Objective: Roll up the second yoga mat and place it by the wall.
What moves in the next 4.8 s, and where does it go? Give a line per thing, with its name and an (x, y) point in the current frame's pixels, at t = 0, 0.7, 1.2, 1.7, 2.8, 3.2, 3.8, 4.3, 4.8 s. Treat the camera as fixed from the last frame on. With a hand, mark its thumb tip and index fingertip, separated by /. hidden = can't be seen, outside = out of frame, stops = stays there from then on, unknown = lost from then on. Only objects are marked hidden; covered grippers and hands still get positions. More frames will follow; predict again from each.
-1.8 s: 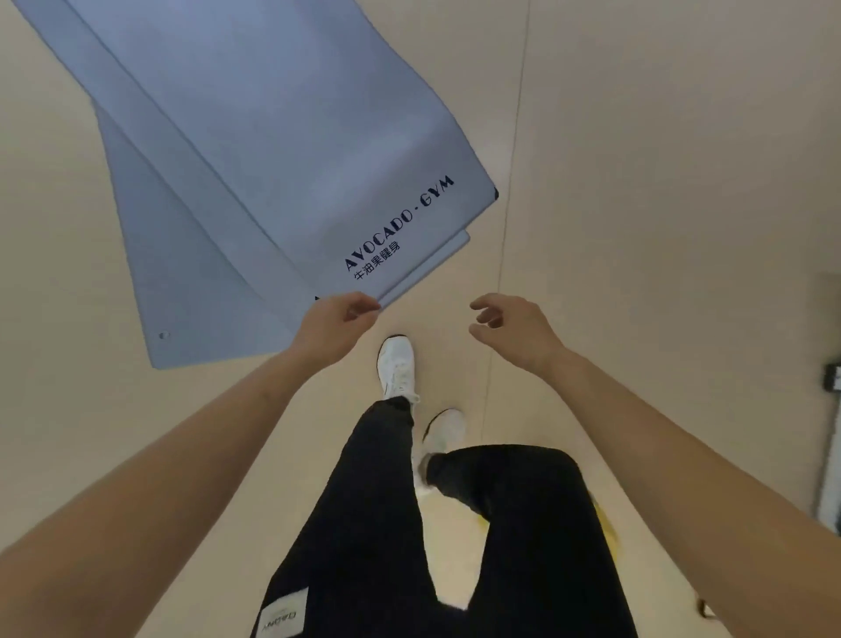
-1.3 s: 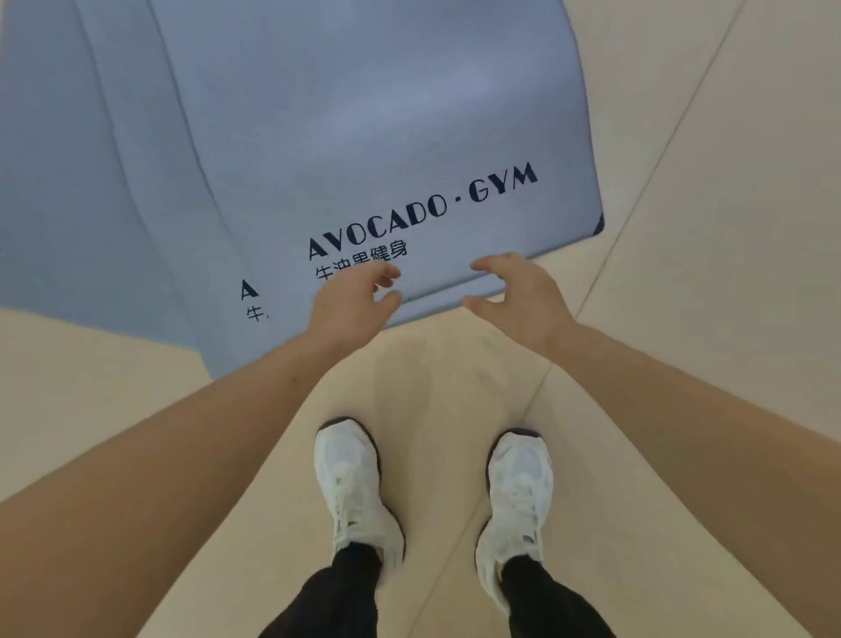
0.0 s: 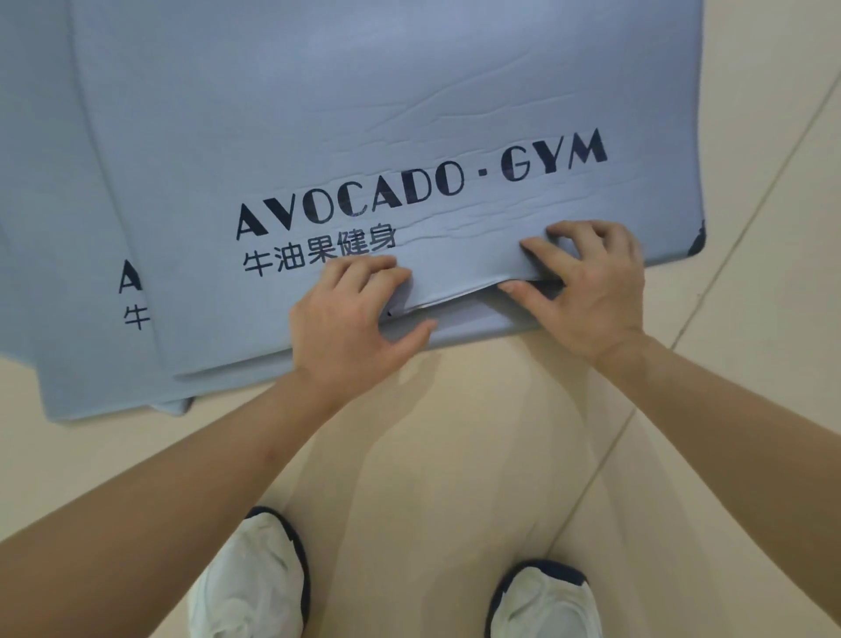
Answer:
blue yoga mat with black underside: (394, 145) (330, 186) (280, 632) outside outside (290, 539) outside (301, 610) (311, 566)
left hand: (424, 305)/(399, 275) (336, 352)/(275, 400) outside (336, 629)/(319, 577) (336, 611)/(296, 535) (331, 560)/(283, 512) outside/(261, 606) (350, 629)/(321, 546) (350, 576)/(331, 482)
right hand: (507, 271)/(537, 241) (506, 342)/(546, 353) (449, 608)/outside (416, 540)/(490, 537) (428, 596)/(462, 518) (419, 548)/(474, 488) (411, 637)/(516, 625) (401, 535)/(479, 500) (407, 577)/(440, 491)

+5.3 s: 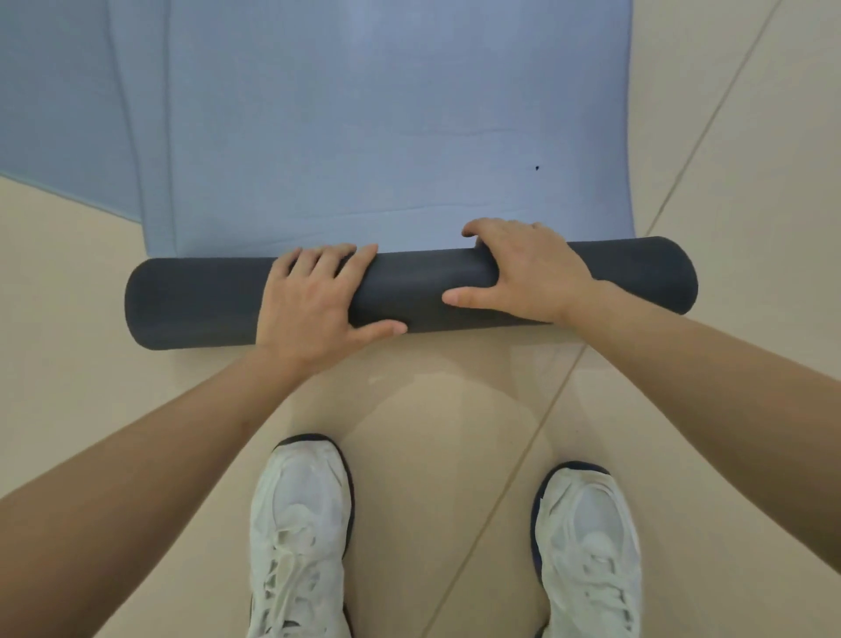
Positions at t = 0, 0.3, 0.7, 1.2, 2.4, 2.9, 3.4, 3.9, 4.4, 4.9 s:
blue yoga mat with black underside: (405, 184) (402, 144) (394, 93) (391, 67) (418, 317) (411, 290) (411, 235) (411, 208) (418, 159) (421, 118)
left hand: (402, 320)/(363, 249) (397, 261)/(373, 214) (386, 234)/(358, 189) (394, 244)/(362, 140) (414, 424)/(387, 343) (418, 364)/(382, 327) (399, 299)/(382, 267) (402, 261)/(382, 235) (393, 215)/(369, 193) (437, 217)/(385, 133)
right hand: (445, 292)/(467, 233) (445, 292)/(479, 226) (450, 256)/(468, 174) (458, 247)/(482, 150) (492, 419)/(493, 349) (488, 380)/(509, 317) (476, 303)/(495, 264) (475, 286)/(498, 248) (475, 237)/(498, 203) (475, 216)/(499, 133)

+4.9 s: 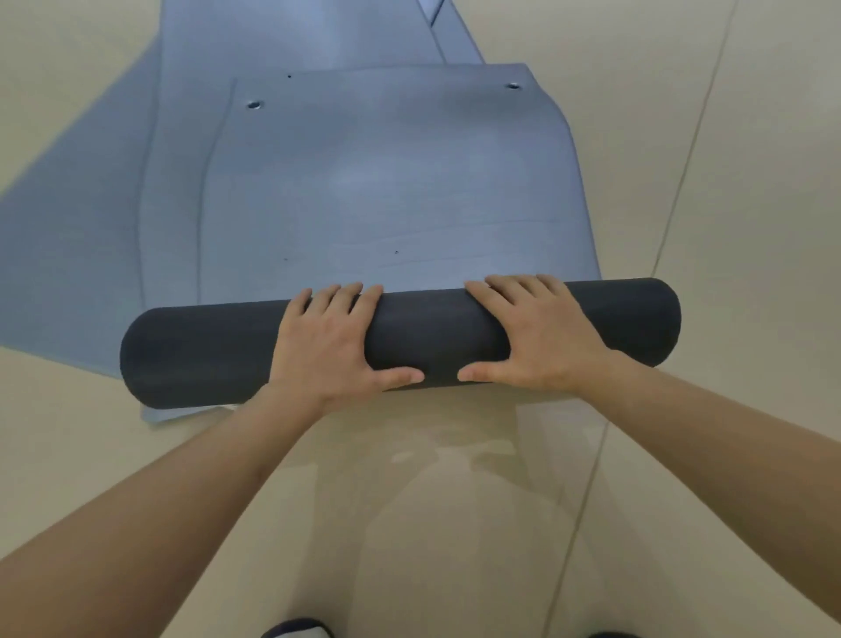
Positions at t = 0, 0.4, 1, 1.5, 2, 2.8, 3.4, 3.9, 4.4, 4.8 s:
blue yoga mat with black underside: (401, 283) (402, 282) (428, 508) (428, 504) (431, 466) (432, 394) (440, 334) (437, 379) (447, 560) (444, 529)
left hand: (422, 369)/(371, 293) (426, 362)/(366, 305) (452, 619)/(385, 513) (437, 539)/(400, 476) (421, 433)/(401, 418) (425, 376)/(397, 357) (439, 397)/(417, 313) (429, 445)/(415, 335) outside/(420, 511) (467, 595)/(436, 468)
right hand: (458, 367)/(473, 285) (452, 360)/(484, 299) (492, 626)/(525, 519) (486, 562)/(504, 465) (473, 525)/(495, 451) (483, 446)/(520, 378) (479, 331)/(496, 291) (472, 389)/(488, 347) (500, 572)/(505, 498) (515, 558)/(537, 492)

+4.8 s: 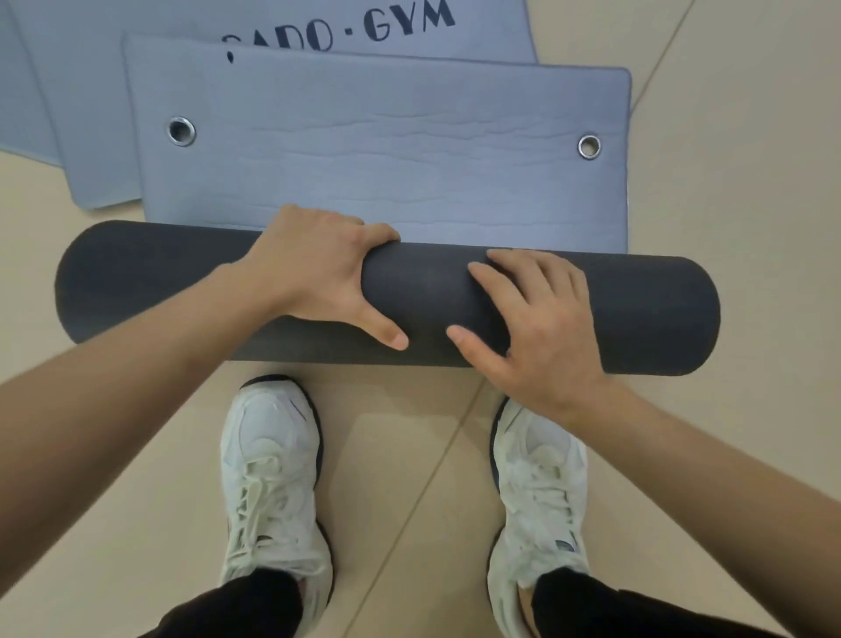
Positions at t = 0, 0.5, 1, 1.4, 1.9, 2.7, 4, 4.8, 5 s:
blue yoga mat with black underside: (394, 297) (399, 237) (405, 190) (391, 141) (368, 108) (374, 51) (387, 23) (351, 28) outside
left hand: (410, 343)/(391, 251) (406, 241)/(393, 179) (437, 188)/(408, 126) (460, 136)/(444, 85) (456, 181)/(469, 79) (494, 222)/(491, 140) (518, 265)/(449, 202) (432, 226)/(332, 171) unknown
right hand: (457, 317)/(485, 268) (449, 248)/(478, 191) (514, 189)/(550, 121) (514, 203)/(554, 87) (624, 133)/(668, 68) (587, 162)/(621, 110) (582, 219)/(611, 152) (543, 246)/(558, 207) outside/(567, 93)

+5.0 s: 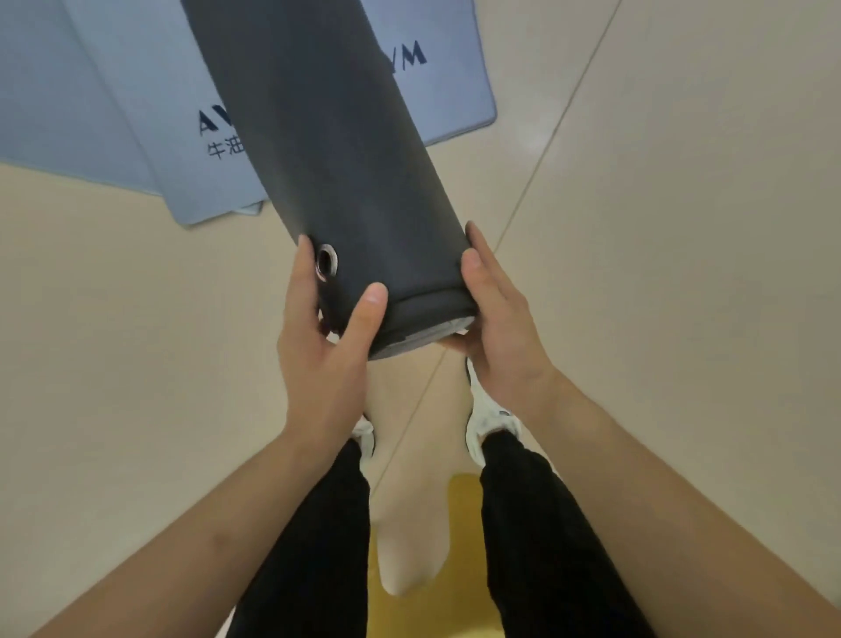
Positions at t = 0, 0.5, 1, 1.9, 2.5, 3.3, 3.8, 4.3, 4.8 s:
left hand: (373, 286)/(308, 233) (306, 373)/(207, 119) outside unknown
right hand: (459, 256)/(464, 228) (570, 417)/(586, 228) (311, 317)/outside unknown

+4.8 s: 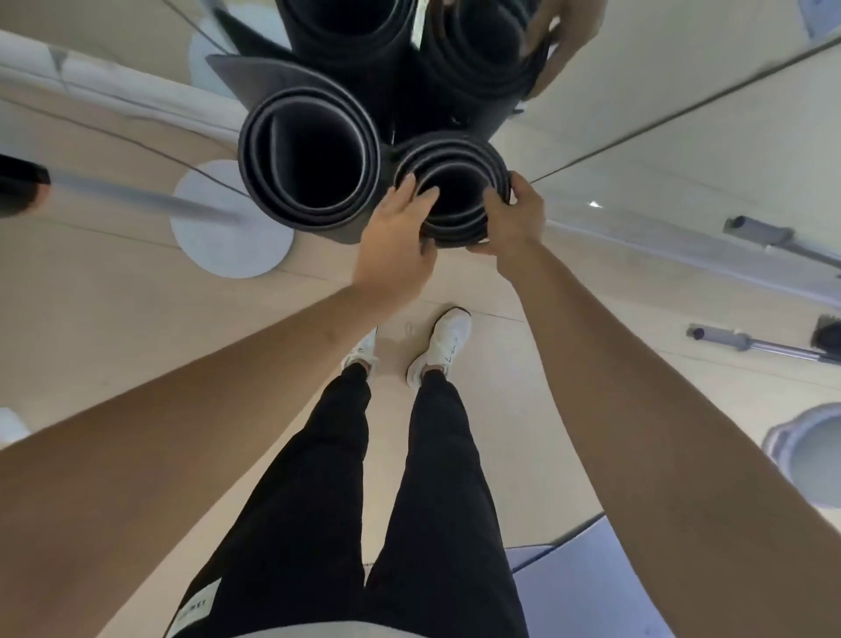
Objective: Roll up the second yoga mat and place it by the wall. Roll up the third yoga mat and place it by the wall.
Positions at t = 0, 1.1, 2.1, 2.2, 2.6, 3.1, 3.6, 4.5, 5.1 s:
blue yoga mat with black underside: (449, 191) (498, 272) hidden hidden hidden hidden hidden hidden hidden
blue yoga mat with black underside: (585, 592) (585, 592) (585, 592) (585, 592) (585, 592) (585, 592) (585, 592) (585, 592) outside
left hand: (422, 243)/(428, 191) (488, 443)/(506, 436) outside outside outside outside outside outside outside
right hand: (490, 194)/(491, 173) (564, 520)/(573, 490) outside outside outside outside outside outside outside

